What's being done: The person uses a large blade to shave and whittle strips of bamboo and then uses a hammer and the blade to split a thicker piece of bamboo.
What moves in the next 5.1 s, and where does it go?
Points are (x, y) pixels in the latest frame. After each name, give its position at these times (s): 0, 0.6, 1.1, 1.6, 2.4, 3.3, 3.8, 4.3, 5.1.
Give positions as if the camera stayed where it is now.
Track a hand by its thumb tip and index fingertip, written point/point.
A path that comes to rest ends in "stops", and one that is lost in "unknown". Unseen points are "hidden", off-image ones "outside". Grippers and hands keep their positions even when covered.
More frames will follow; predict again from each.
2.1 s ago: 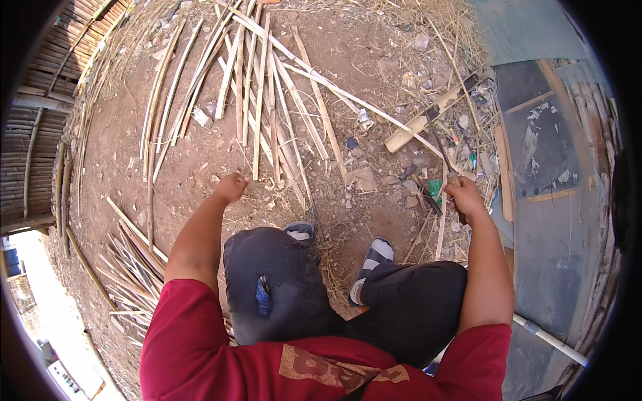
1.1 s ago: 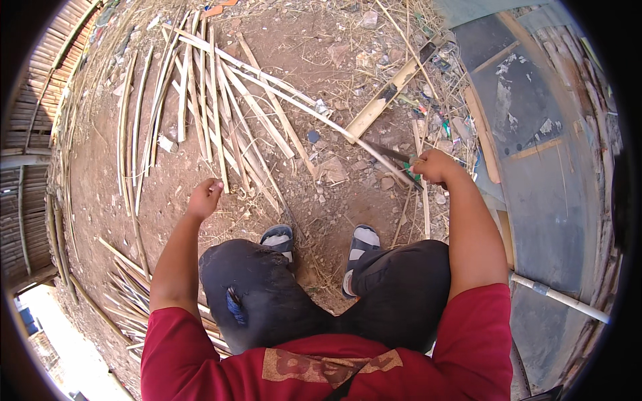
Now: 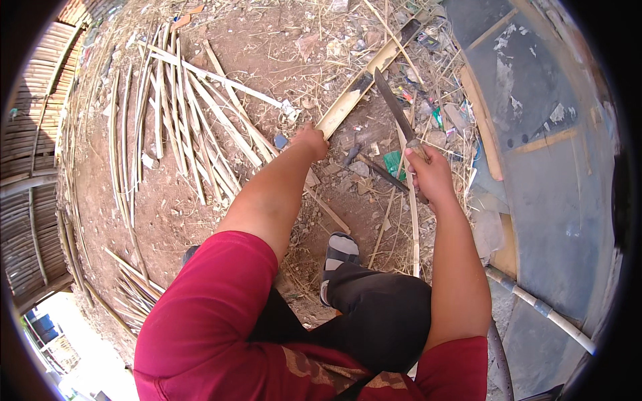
machete: (398, 113) (403, 91) (536, 29) hidden hidden hidden hidden hidden hidden
thick bamboo piece with dark patch: (362, 82) (340, 52) (235, 29) (260, 81) (326, 79) hidden (222, 121) (236, 145) (132, 181)
left hand: (326, 145)/(319, 138) (248, 87)/(248, 80) unknown
right hand: (407, 151)/(410, 154) (410, 136)/(413, 137) (518, 218)/(513, 150) (498, 375)/(540, 255) (514, 397)/(550, 208) (176, 358)/(198, 249) (215, 91)/outside (211, 93)/(228, 19) (148, 158)/(125, 88)

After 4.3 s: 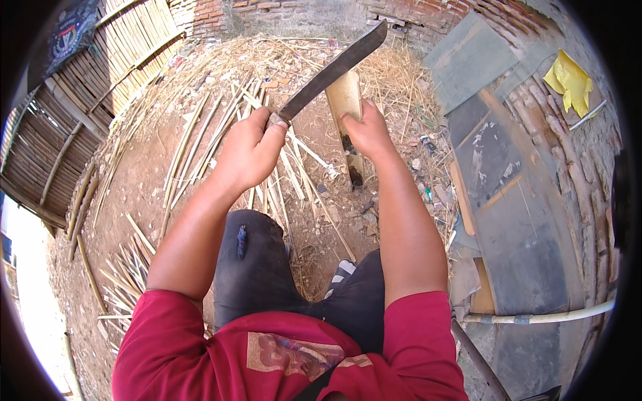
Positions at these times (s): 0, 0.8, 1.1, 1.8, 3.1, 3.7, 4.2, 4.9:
machete: (316, 85) (310, 69) (317, 67) (316, 66) (312, 34) (322, 58) (374, 58) (367, 58)
thick bamboo piece with dark patch: (346, 132) (328, 116) (329, 117) (331, 125) (354, 120) (372, 137) (364, 134) (354, 133)
hammer: (373, 213) (373, 213) (373, 213) (373, 213) (378, 224) (436, 215) (500, 161) (491, 75)
left hand: (282, 123)/(274, 128) (260, 105)/(251, 115) (271, 96)/(249, 114) (274, 92)/(246, 107) (303, 53)/(278, 65) (343, 69)/(301, 75) (345, 74)/(307, 80) (333, 73)/(295, 79)
right hand: (346, 114)/(352, 97) (329, 116)/(331, 97) (331, 116)/(333, 97) (332, 125)/(346, 98) (388, 240)/(391, 237) (443, 232)/(433, 242) (491, 196)/(482, 201) (517, 115)/(524, 89)

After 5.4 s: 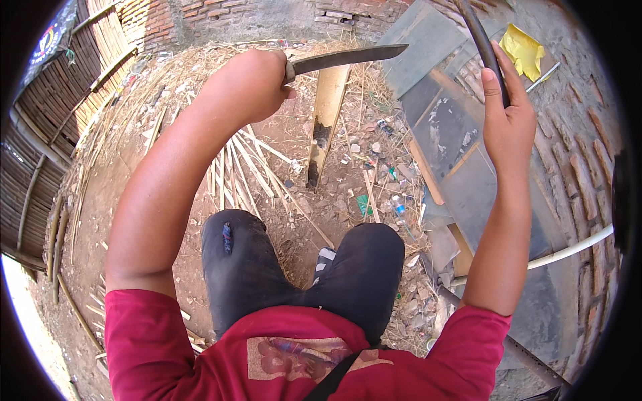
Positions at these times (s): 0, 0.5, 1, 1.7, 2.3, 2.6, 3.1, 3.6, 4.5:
machete: (333, 59) (330, 58) (337, 63) (329, 66) (318, 66) (323, 69) (317, 75) (318, 80) (319, 94)
hammer: (481, 42) (447, 67) (447, 70) (428, 78) (442, 63) (441, 63) (447, 61) (411, 79) (408, 92)
left hand: (289, 91)/(272, 83) (271, 84)/(268, 78) (276, 82)/(273, 78) (267, 89)/(272, 81) (258, 93)/(264, 87) (265, 95)/(266, 91) (264, 102)/(265, 98) (265, 107)/(265, 104) (264, 120)/(268, 113)
right hand: (485, 70)/(492, 47) (462, 105)/(466, 80) (463, 98)/(467, 77) (442, 116)/(450, 95) (453, 98)/(458, 77) (454, 90)/(459, 70) (450, 89)/(457, 67) (421, 112)/(430, 93) (423, 120)/(430, 104)

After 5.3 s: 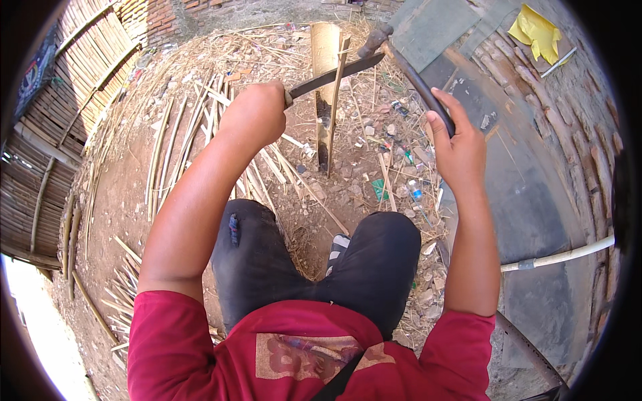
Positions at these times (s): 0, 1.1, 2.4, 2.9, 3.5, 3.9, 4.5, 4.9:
machete: (325, 79) (328, 83) (327, 94) (328, 99) (328, 101) (324, 105) (328, 110) (329, 101)
hammer: (413, 77) (418, 74) (394, 100) (403, 101) (455, 69) (433, 82) (387, 116) (435, 78)
left hand: (271, 107)/(273, 102) (273, 113)/(277, 107) (277, 121)/(282, 116) (281, 124)/(284, 121) (279, 128)/(281, 124) (277, 131)/(281, 127) (281, 134)/(286, 128) (288, 125)/(291, 121)
right hand: (431, 113)/(437, 94) (425, 111)/(432, 90) (415, 127)/(422, 106) (416, 135)/(425, 115) (444, 112)/(457, 92) (427, 123)/(442, 102) (404, 141)/(414, 123) (429, 107)/(424, 106)

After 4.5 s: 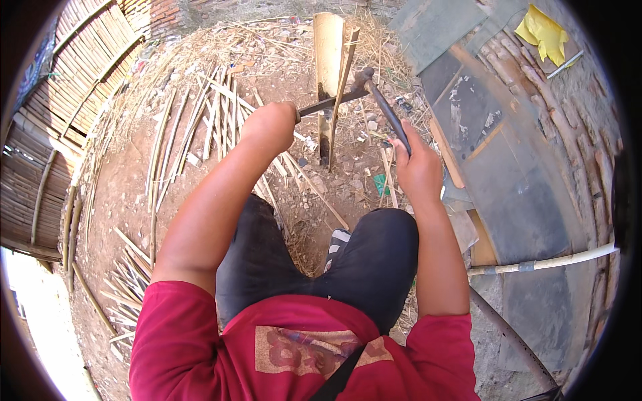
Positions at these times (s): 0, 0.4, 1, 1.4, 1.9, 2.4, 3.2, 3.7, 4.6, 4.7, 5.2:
hammer: (387, 109) (436, 72) (386, 97) (393, 90) (412, 85) (396, 91) (394, 91) (382, 100) (394, 90) (412, 77) (387, 88)
left hand: (280, 127)/(285, 121) (287, 118)/(290, 114) (294, 121)/(291, 118) (290, 127)/(294, 123) stops
right hand: (404, 135)/(414, 117) (430, 101)/(424, 100) (387, 121)/(386, 125) (395, 112)/(386, 115) (408, 111)/(397, 112) (395, 115)/(386, 120) (388, 114)/(398, 95) (387, 122)/(381, 104) (391, 117)/(393, 97) (398, 113)/(401, 91) (388, 119)/(389, 95)

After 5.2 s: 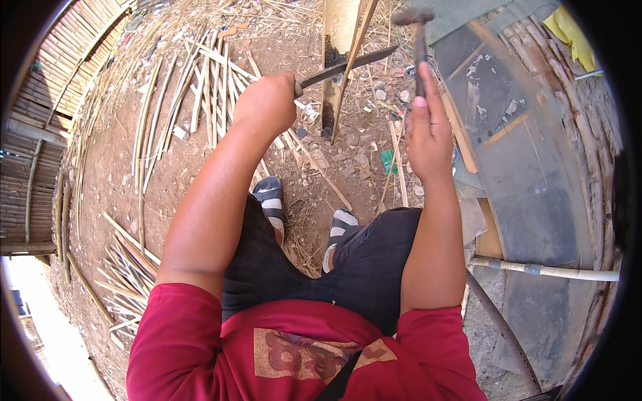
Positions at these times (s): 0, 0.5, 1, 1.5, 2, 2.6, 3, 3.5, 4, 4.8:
machete: (337, 69) (329, 71) (325, 69) (332, 73) (328, 71) stops
thick bamboo piece with dark patch: (335, 55) (328, 56) (324, 52) (331, 56) (328, 54) (327, 56) (325, 55) (325, 55) (319, 52) (324, 55)
hammer: (420, 60) (391, 72) (419, 53) (427, 51) (392, 74) (441, 48) (436, 49) (391, 80) (396, 66) (431, 50)
left hand: (286, 96)/(283, 92) (276, 102)/(279, 96) stops
right hand: (419, 99)/(421, 69) (399, 98)/(398, 73) (412, 95)/(413, 66) (414, 96)/(419, 65) (397, 101)/(399, 77) (435, 91)/(438, 60) (424, 92)/(425, 63) (397, 99)/(392, 92) (406, 94)/(396, 97) (423, 91)/(401, 94)

